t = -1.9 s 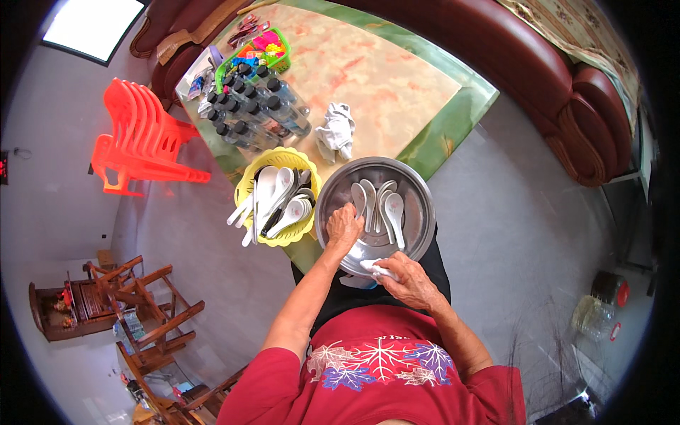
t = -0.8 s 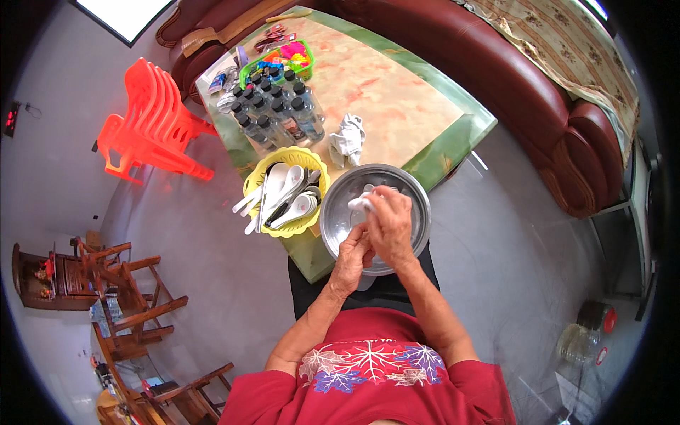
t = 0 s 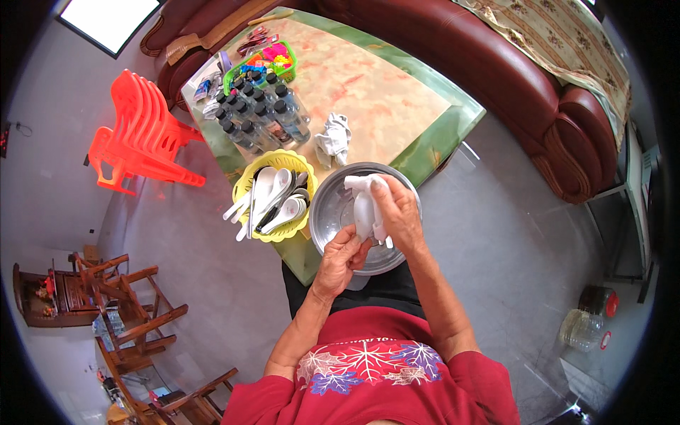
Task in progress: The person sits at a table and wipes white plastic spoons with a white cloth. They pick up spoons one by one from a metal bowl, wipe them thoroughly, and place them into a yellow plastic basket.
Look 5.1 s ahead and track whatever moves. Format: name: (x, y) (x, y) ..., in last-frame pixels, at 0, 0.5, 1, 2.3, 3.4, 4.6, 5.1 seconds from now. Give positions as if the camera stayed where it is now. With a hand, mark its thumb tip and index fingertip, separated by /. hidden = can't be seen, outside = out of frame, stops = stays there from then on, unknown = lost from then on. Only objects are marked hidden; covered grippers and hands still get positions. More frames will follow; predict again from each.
white wiping cloth: (372, 197) (356, 223) (365, 231) (353, 241) (350, 191) (350, 228) (352, 213)
white plastic spoon: (363, 217) (344, 197) (361, 194) (349, 212) (349, 240) (334, 220) (354, 249)
left hand: (357, 236)/(366, 224) (346, 221)/(351, 203) (345, 225)/(350, 210) (331, 225)/(355, 217) (337, 219)/(356, 207) (336, 227)/(351, 218) (358, 236)/(362, 237)
right hand: (373, 187)/(366, 182) (355, 218)/(356, 207) (359, 210)/(360, 211) (361, 241)/(355, 229) (352, 208)/(362, 190) (352, 235)/(359, 220) (358, 215)/(357, 212)

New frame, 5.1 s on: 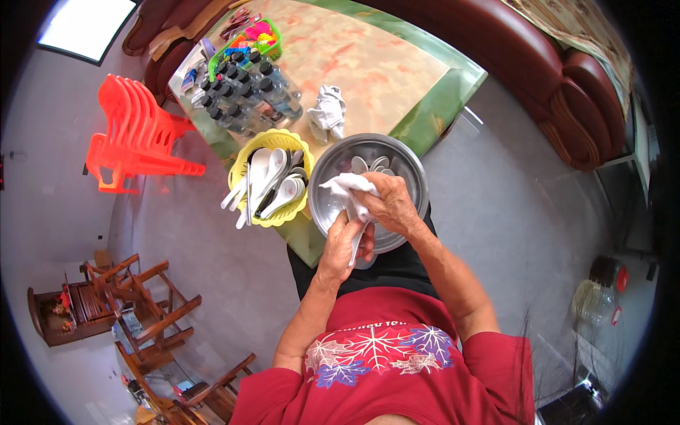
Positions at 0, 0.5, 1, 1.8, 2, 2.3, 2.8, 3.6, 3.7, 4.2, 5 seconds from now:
white wiping cloth: (352, 190) (347, 208) (345, 202) (354, 189) (342, 201) (354, 217) (357, 251) (368, 170) (370, 168) (346, 228) (342, 235)
white plastic spoon: (357, 228) hidden hidden (338, 198) (322, 194) (334, 201) (305, 215) (353, 216) (343, 213) (330, 201) (338, 203)
left hand: (360, 215)/(365, 215) (367, 243)/(363, 230) (367, 234)/(356, 219) (341, 213)/(344, 205) (333, 211)/(335, 197) (328, 206)/(345, 196) (307, 210)/(318, 210) (340, 220)/(354, 224) (331, 215)/(344, 210) (318, 210)/(330, 196) (328, 218)/(335, 209)
right hand: (357, 193)/(357, 189) (349, 220)/(353, 202) (345, 211)/(340, 194) (356, 195)/(347, 197) (341, 215)/(340, 207) (350, 234)/(352, 224) (358, 256)/(356, 252) (365, 175)/(366, 161) (366, 176)/(369, 157) (351, 244)/(347, 224) (354, 243)/(344, 223)

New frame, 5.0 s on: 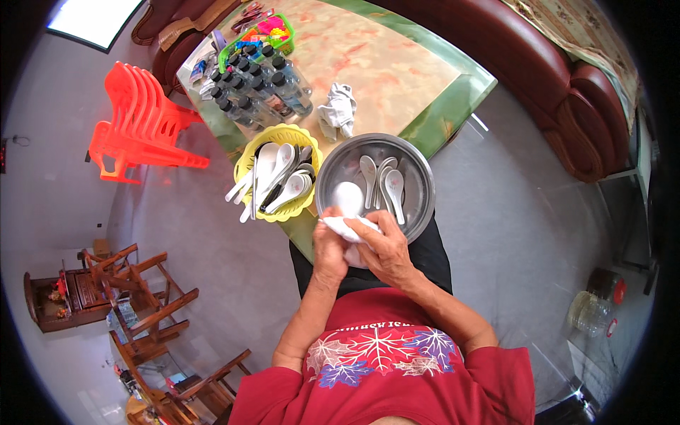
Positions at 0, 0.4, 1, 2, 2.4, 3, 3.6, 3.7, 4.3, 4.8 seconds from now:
white wiping cloth: (350, 233) (381, 193) (349, 231) (360, 216) (346, 265) (372, 256) (387, 255) (396, 256) (402, 262) (414, 220)
white plastic spoon: (348, 201) (363, 219) (336, 208) (331, 213) (310, 204) (280, 161) (280, 151) stops
white plastic spoon: (394, 188) (394, 188) (394, 188) (394, 188) (394, 188) (394, 188) (394, 188) (395, 186) (397, 187) (371, 190)
left hand: (335, 215)/(343, 207) (344, 213)/(353, 202) (320, 210)/(339, 203) (310, 213)/(341, 198) (295, 200)/(316, 200) (274, 168)/(269, 163) (391, 204)/(375, 207) (401, 212)/(382, 213) (382, 202)/(374, 199) (364, 210)/(374, 213)
right hand: (361, 241)/(353, 221) (390, 184)/(384, 168) (356, 258)/(349, 238) (357, 214)/(353, 203) (345, 261)/(348, 264) (370, 253)/(368, 254) (388, 254)/(384, 251) (397, 256)/(393, 253) (403, 262)/(398, 256) (411, 225)/(417, 203)

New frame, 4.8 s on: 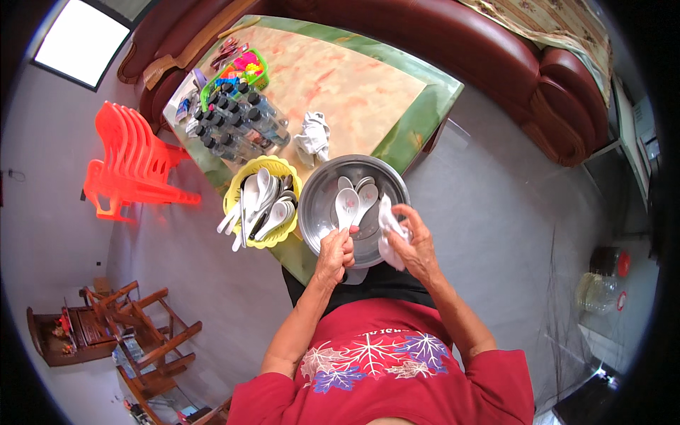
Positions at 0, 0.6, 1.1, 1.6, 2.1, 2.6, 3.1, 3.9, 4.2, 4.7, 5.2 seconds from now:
white wiping cloth: (391, 232) (344, 236) (351, 188) (345, 246) (372, 196) (357, 218) (340, 222) (336, 220) (358, 212) (337, 217) (339, 213)
white plastic spoon: (346, 208) (339, 212) (342, 220) (351, 218) (342, 217) (343, 233) hidden hidden (348, 240) hidden hidden
left hand: (345, 228)/(355, 230) (340, 243)/(345, 239) (348, 247)/(351, 243) (343, 251)/(350, 250) (339, 250)/(342, 241) (344, 251)/(339, 229) (349, 248)/(357, 245) (344, 246)/(351, 235) (353, 251)/(357, 236) (345, 243)/(350, 234) (343, 243)/(344, 227)
right hand: (388, 236)/(391, 215) (347, 244)/(340, 235) (356, 213)/(352, 193) (357, 259)/(347, 246) (373, 192)/(377, 181) (358, 211)/(355, 207) (345, 237)/(346, 223) (340, 236)/(346, 203) (365, 206)/(363, 190) (344, 235)/(341, 216) (338, 205)/(342, 196)

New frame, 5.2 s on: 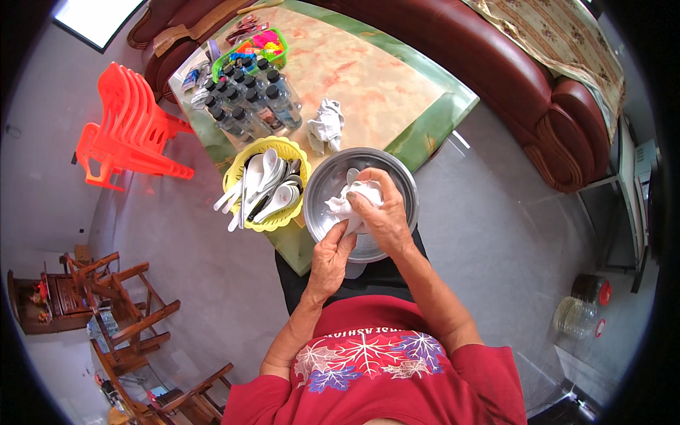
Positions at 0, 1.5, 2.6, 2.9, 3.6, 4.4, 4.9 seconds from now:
white wiping cloth: (355, 203) (367, 202) (361, 200) (348, 224) (346, 215) (358, 223) (340, 243)
white plastic spoon: hidden (353, 218) (352, 224) (345, 205) (336, 208) (320, 220) (321, 222)
left hand: (355, 235)/(356, 219) (344, 229)/(351, 249) (356, 247)/(359, 246) (347, 243)/(350, 248) (330, 209)/(336, 210) (308, 211)/(316, 212) (310, 212)/(319, 207)
right hand: (355, 195)/(360, 186) (361, 206)/(367, 187) (357, 197)/(362, 189) (344, 217)/(341, 211) (338, 219)/(341, 213) (351, 235)/(357, 214) (346, 268)/(341, 250)

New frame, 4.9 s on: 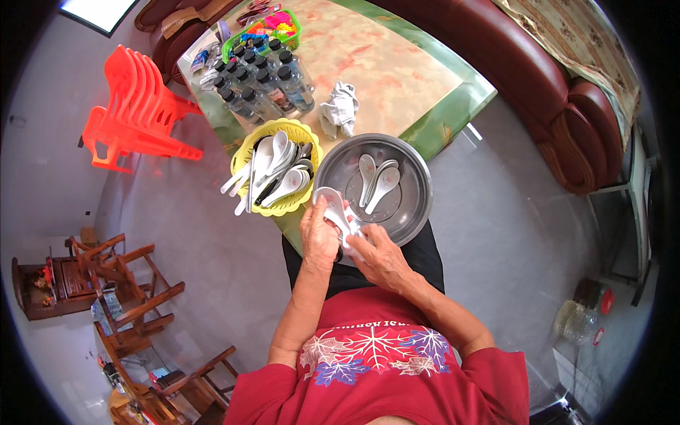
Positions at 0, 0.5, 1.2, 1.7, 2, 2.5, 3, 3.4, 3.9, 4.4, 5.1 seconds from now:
white wiping cloth: (351, 232) (346, 221) (366, 190) (332, 220) (349, 187) (345, 219) (345, 229) (352, 190) (340, 235) (337, 193) (356, 208)
white plastic spoon: (331, 208) (341, 204) (344, 199) (346, 196) (351, 220) (332, 192) (331, 195) (337, 210) (335, 205) (353, 242) (333, 211)
left hand: (321, 198)/(330, 193) (332, 205)/(349, 195) (362, 214)/(374, 213) (301, 209)/(333, 194) (316, 219)/(354, 215) (313, 199)/(336, 186) (328, 200)/(333, 185) (316, 201)/(343, 189) (315, 203)/(345, 197) (334, 207)/(352, 195) (316, 199)/(338, 187)
right hand: (355, 257)/(351, 239) (348, 233)/(343, 215) (358, 179)/(362, 172) (340, 234)/(338, 216) (355, 185)/(355, 175) (336, 224)/(340, 205) (346, 240)/(354, 232) (355, 204)/(366, 178) (347, 253)/(338, 235) (344, 211)/(340, 182) (367, 222)/(366, 193)

